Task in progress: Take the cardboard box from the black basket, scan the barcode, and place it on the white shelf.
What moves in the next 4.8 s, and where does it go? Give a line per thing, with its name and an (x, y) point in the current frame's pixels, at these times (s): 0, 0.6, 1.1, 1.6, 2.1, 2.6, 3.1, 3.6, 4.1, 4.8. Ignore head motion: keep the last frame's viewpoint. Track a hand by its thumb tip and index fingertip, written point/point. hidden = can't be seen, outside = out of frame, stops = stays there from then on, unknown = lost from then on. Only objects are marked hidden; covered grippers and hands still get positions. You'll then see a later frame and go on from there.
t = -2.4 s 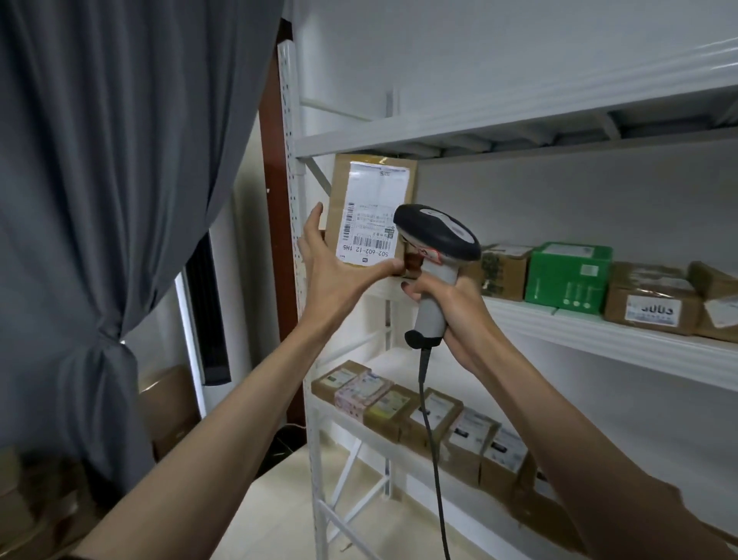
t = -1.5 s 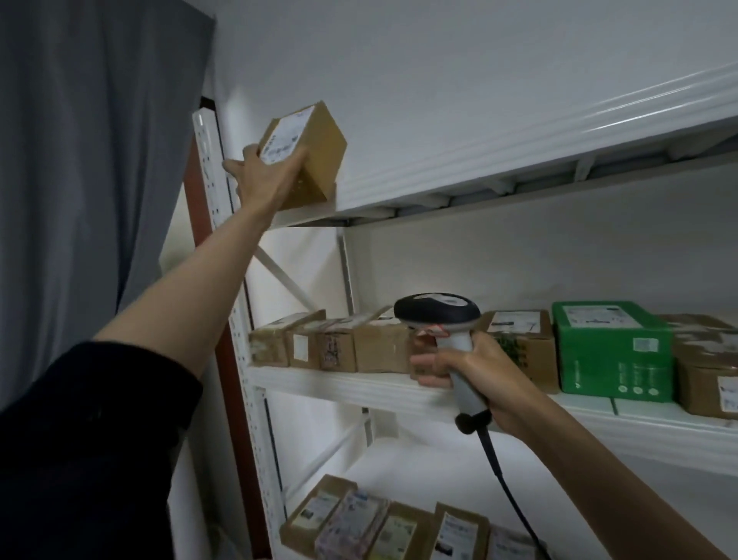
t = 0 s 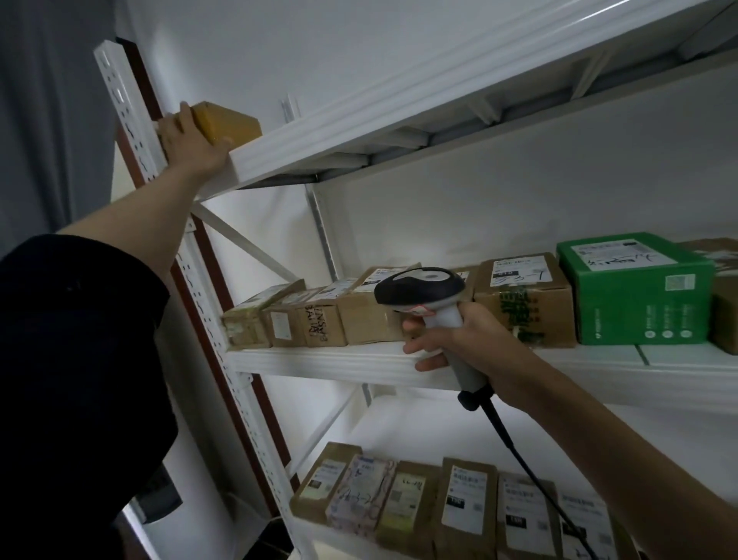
handheld barcode scanner: (436, 309) (469, 318) (623, 420) hidden hidden hidden hidden hidden hidden hidden
yellowish cardboard box: (219, 129) (199, 142) stops
left hand: (230, 141)/(182, 107) (221, 196)/(197, 189) (400, 356)/(388, 359) outside unknown
right hand: (411, 343)/(405, 320) (444, 358)/(430, 326) (595, 471)/(571, 444) unknown

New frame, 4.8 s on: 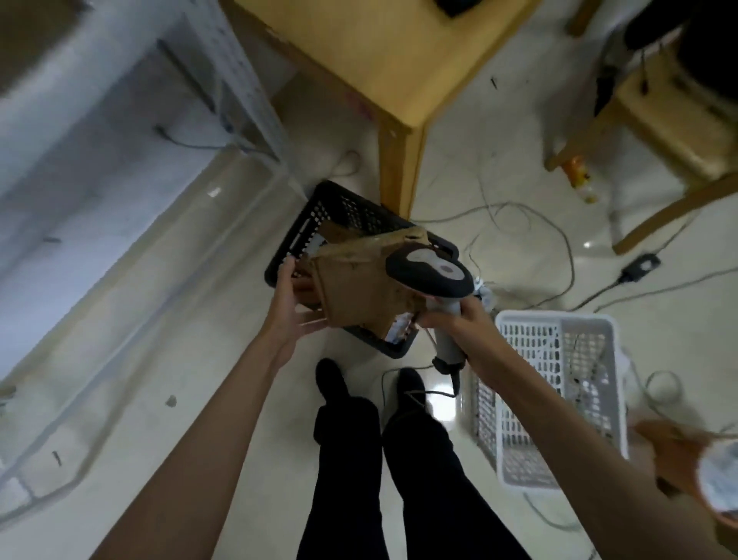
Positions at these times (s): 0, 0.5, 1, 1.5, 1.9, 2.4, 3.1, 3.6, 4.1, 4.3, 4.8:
handheld barcode scanner: (437, 289) (295, 453) outside hidden hidden hidden hidden hidden hidden hidden hidden
long brown taped cardboard box: (363, 279) (176, 441) outside hidden hidden hidden hidden hidden hidden hidden hidden
left hand: (293, 257)/(323, 283) (49, 508)/(107, 492) unknown
right hand: (423, 324)/(418, 320) (263, 507)/(241, 466) outside unknown

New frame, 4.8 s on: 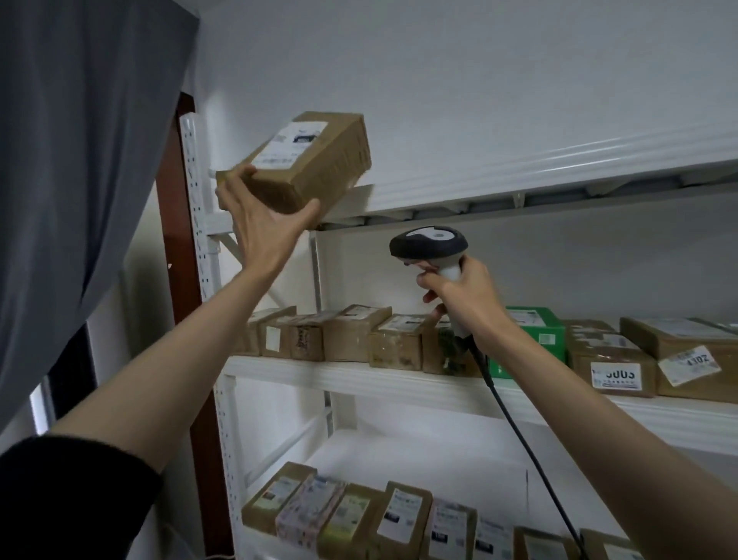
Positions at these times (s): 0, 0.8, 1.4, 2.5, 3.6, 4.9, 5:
handheld barcode scanner: (436, 257) (459, 266) (460, 276) (527, 338) hidden hidden hidden
long brown taped cardboard box: (306, 162) (334, 169) (329, 176) (302, 180) stops
left hand: (318, 204)/(253, 169) (344, 192)/(336, 173) (330, 181)/(327, 167) (418, 268)/(414, 239) unknown
right hand: (418, 278)/(426, 260) (440, 281)/(448, 269) (442, 288)/(448, 279) (504, 364)/(506, 348) unknown

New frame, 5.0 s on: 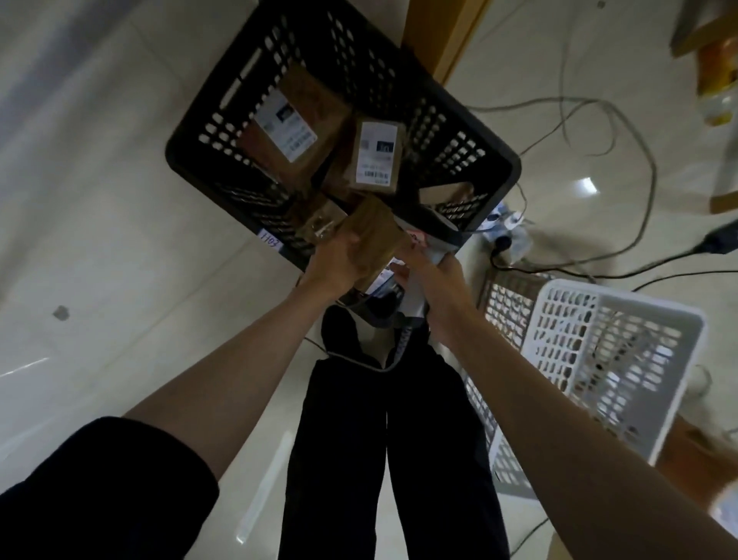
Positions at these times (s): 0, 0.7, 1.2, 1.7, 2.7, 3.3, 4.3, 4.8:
handheld barcode scanner: (427, 242) (421, 249) outside hidden hidden hidden hidden hidden
cardboard box with label marked 2-1-5: (371, 242) (376, 241) (11, 102) hidden hidden hidden hidden hidden
left hand: (371, 267)/(360, 247) (380, 272)/(348, 232) (81, 228)/(33, 174) unknown
right hand: (398, 249)/(401, 250) (397, 259)/(404, 251) (120, 95)/(192, 47) unknown

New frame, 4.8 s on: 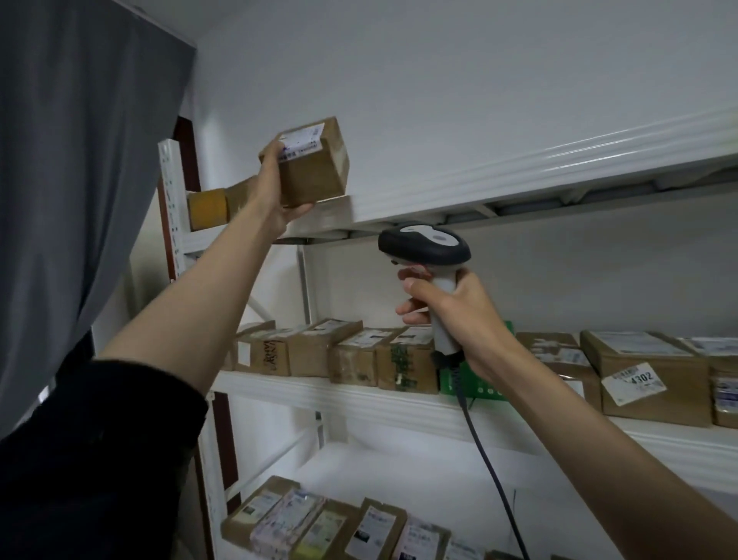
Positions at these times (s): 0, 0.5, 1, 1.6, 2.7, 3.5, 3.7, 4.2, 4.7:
handheld barcode scanner: (432, 262) (454, 259) (444, 271) (455, 319) hidden hidden hidden hidden hidden
cardboard box with label marked 2-1-5: (311, 162) (324, 176) (314, 183) (303, 186) stops
left hand: (287, 144)/(296, 159) (311, 161)/(286, 140) (327, 191)/(321, 189) (365, 302)/(361, 307) unknown
right hand: (407, 282)/(407, 275) (427, 277)/(428, 266) (422, 289)/(422, 278) (438, 335)/(441, 330) unknown

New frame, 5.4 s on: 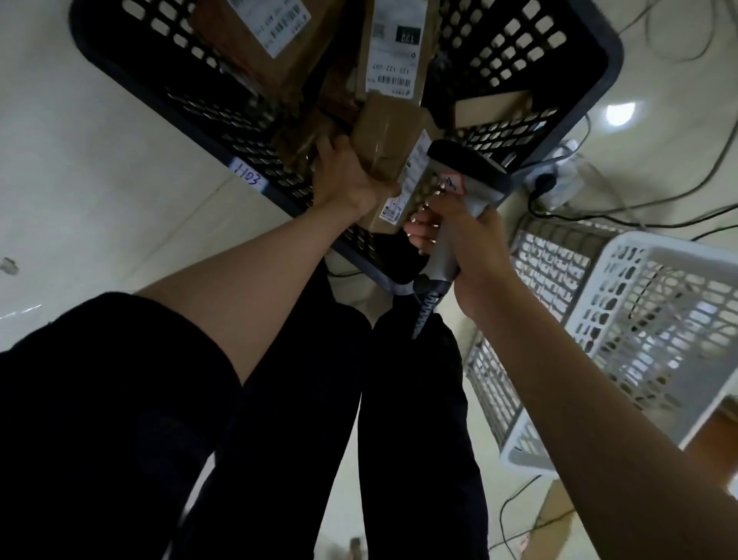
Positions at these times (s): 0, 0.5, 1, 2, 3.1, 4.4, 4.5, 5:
cardboard box with label marked 3-3-2: (390, 162) outside hidden hidden hidden hidden hidden hidden

